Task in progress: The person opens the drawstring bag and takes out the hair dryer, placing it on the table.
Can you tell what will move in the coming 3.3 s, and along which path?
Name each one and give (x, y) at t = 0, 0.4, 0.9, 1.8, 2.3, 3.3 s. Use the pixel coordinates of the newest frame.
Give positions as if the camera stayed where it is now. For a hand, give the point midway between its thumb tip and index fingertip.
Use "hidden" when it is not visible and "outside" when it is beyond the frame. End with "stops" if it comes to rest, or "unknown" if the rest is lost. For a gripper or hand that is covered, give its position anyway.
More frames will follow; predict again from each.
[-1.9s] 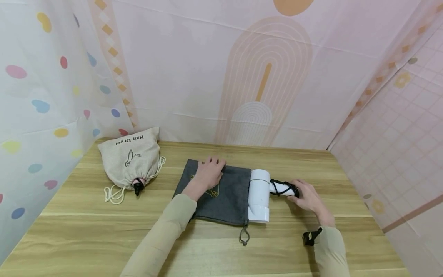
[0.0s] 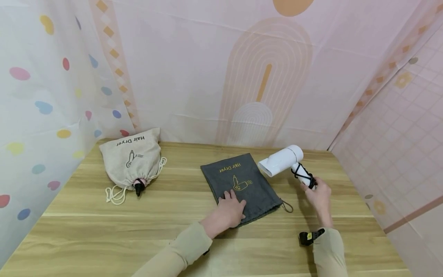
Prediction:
dark gray drawstring bag: (241, 189) (247, 186) (256, 182) (262, 181) stops
white hair dryer: (289, 162) (298, 157) (306, 154) (314, 160) stops
left hand: (235, 206) (238, 207) (245, 200) unknown
right hand: (295, 180) (301, 179) (307, 177) (313, 183) (312, 183) (300, 173)

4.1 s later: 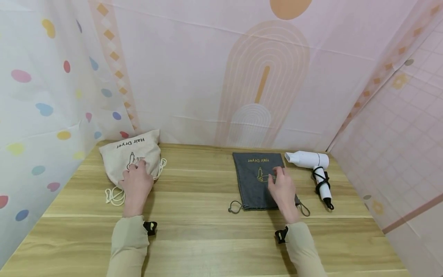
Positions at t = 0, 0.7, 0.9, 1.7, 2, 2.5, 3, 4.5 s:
beige drawstring bag: (130, 158) (136, 163) (139, 165) (153, 174) (158, 176) stops
left hand: (137, 168) (150, 176) (154, 178) (174, 187) (178, 192) (169, 195) (171, 193) (162, 196)
right hand: (261, 172) (242, 187) (242, 187) (241, 188) (241, 188) (212, 185) (182, 191) (190, 189)

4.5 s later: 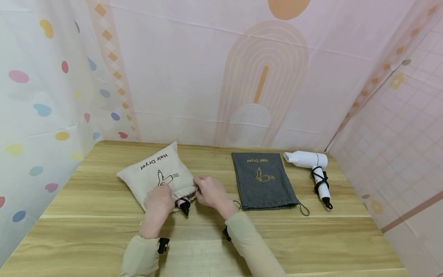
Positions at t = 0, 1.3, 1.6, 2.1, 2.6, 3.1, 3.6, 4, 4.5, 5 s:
beige drawstring bag: (159, 177) (160, 181) (161, 181) (162, 183) (163, 182) (162, 183) stops
pink hair dryer: (182, 202) (182, 202) (182, 202) (182, 202) (182, 198) (181, 197) (189, 196) (193, 196) (199, 195) (198, 195)
right hand: (188, 190) (197, 185) (198, 185) (191, 198) (176, 195) (174, 195) (181, 194) (186, 194) stops

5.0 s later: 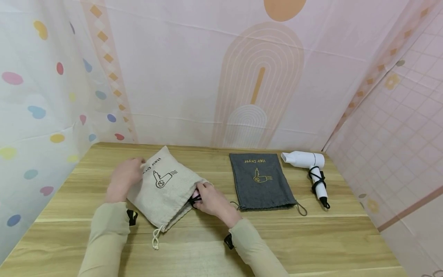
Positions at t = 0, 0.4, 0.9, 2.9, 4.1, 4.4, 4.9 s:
left hand: (138, 164) (163, 159) (155, 159) unknown
right hand: (186, 194) (186, 194) (187, 194) (189, 201) (197, 199) (193, 198) (197, 198)

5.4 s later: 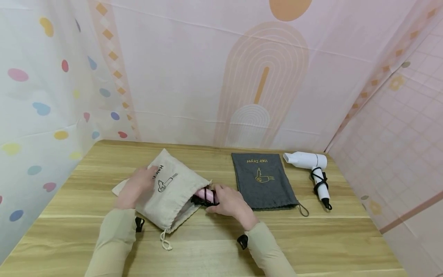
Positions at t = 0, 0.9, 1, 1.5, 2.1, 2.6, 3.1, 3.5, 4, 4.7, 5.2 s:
beige drawstring bag: (163, 190) (167, 195) (165, 195) (163, 195) (165, 196) (164, 196) (158, 196) stops
left hand: (148, 171) (162, 170) (160, 170) (153, 170) (169, 165) (169, 168) (157, 169) (151, 169) (150, 170) (151, 168) (154, 175)
right hand: (200, 199) (202, 199) (204, 199) (206, 201) (205, 199) (205, 199) (206, 199) (208, 198) (211, 201) stops

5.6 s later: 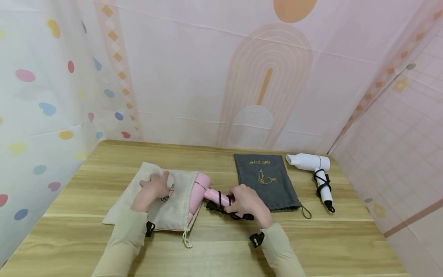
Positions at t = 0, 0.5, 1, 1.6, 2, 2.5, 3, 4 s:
beige drawstring bag: (156, 198) (156, 196) (156, 196) (155, 195) (154, 194) (154, 193) (154, 191) (162, 185)
pink hair dryer: (204, 192) (205, 192) (207, 193) (212, 192) (211, 193) (212, 193) (217, 182) (219, 161)
left hand: (160, 180) (160, 180) (159, 179) (159, 178) (160, 191) (160, 189) (163, 187) (164, 187)
right hand: (217, 205) (219, 206) (223, 209) (229, 205) (228, 206) (229, 208) (234, 199) (219, 184)

